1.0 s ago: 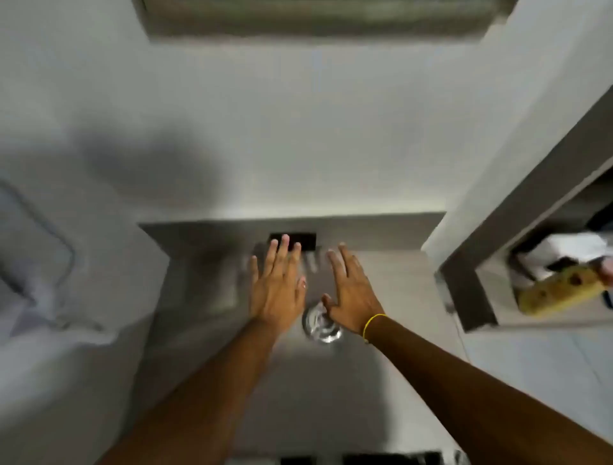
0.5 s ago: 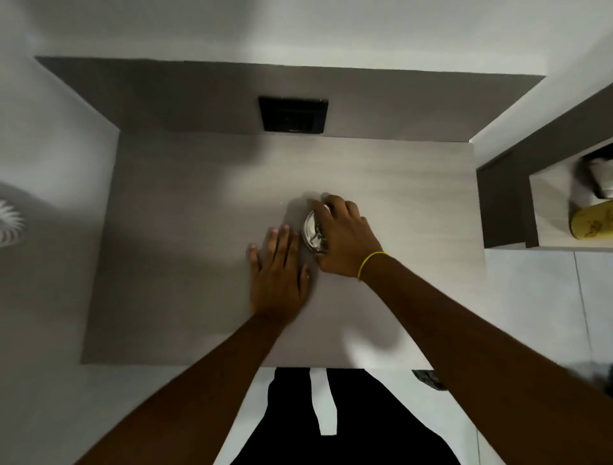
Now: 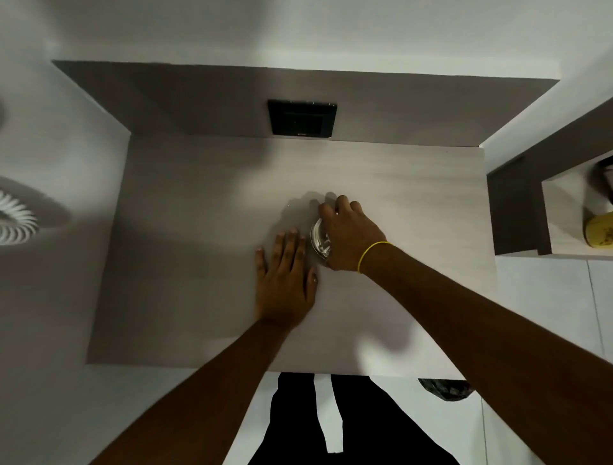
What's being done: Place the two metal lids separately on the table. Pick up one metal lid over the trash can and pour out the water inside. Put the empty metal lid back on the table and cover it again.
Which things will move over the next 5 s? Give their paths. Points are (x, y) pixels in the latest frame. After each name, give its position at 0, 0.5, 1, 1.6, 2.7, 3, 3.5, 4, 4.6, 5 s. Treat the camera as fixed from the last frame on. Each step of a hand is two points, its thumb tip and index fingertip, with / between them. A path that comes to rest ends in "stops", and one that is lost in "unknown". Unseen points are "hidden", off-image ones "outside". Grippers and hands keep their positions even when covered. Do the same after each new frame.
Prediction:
round metal ashtray lid with center hole: (331, 239) (386, 226) (399, 234) stops
shallow round metal ashtray dish: hidden (338, 237) (338, 237) (332, 239) (522, 382) (476, 366) (468, 363) (467, 361) (527, 366) (490, 277)
left hand: (311, 267)/(299, 237) (309, 268)/(297, 236) (308, 269)/(297, 237) (310, 269)/(296, 237) (426, 337)/(443, 308) (429, 339)/(446, 306) (430, 338)/(444, 310) (434, 339)/(445, 310) (428, 342)/(449, 313) (427, 348)/(440, 315)
right hand: (322, 264)/(323, 208) (370, 251)/(386, 197) (381, 257)/(403, 213) (353, 253)/(354, 237) (518, 391)/(546, 368) (484, 379)/(491, 344) (473, 374)/(477, 347) (473, 372)/(475, 353) (516, 377)/(523, 388) (490, 295)/(504, 302)

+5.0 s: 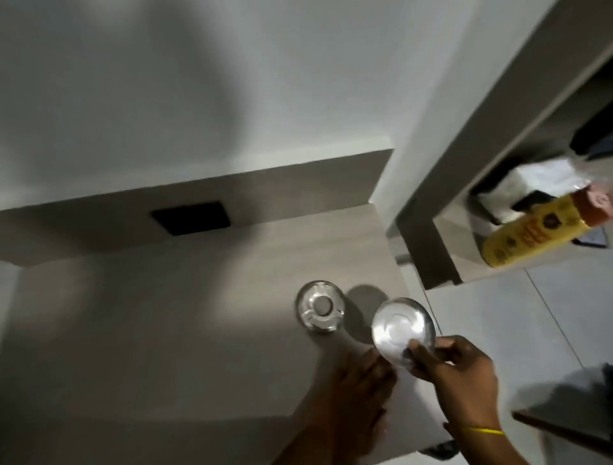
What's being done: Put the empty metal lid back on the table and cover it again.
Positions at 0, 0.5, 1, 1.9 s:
round metal ashtray lid with center hole: (321, 306) (321, 306) (321, 306) (253, 314)
shallow round metal ashtray dish: (402, 331) (266, 315) (259, 317) hidden
left hand: (376, 422)/(381, 377) (249, 384)/(234, 349) (220, 369)/(203, 337) (221, 368)/(202, 338)
right hand: (410, 348)/(424, 352) (284, 323)/(292, 322) (290, 308)/(294, 307) (233, 343)/(238, 288)

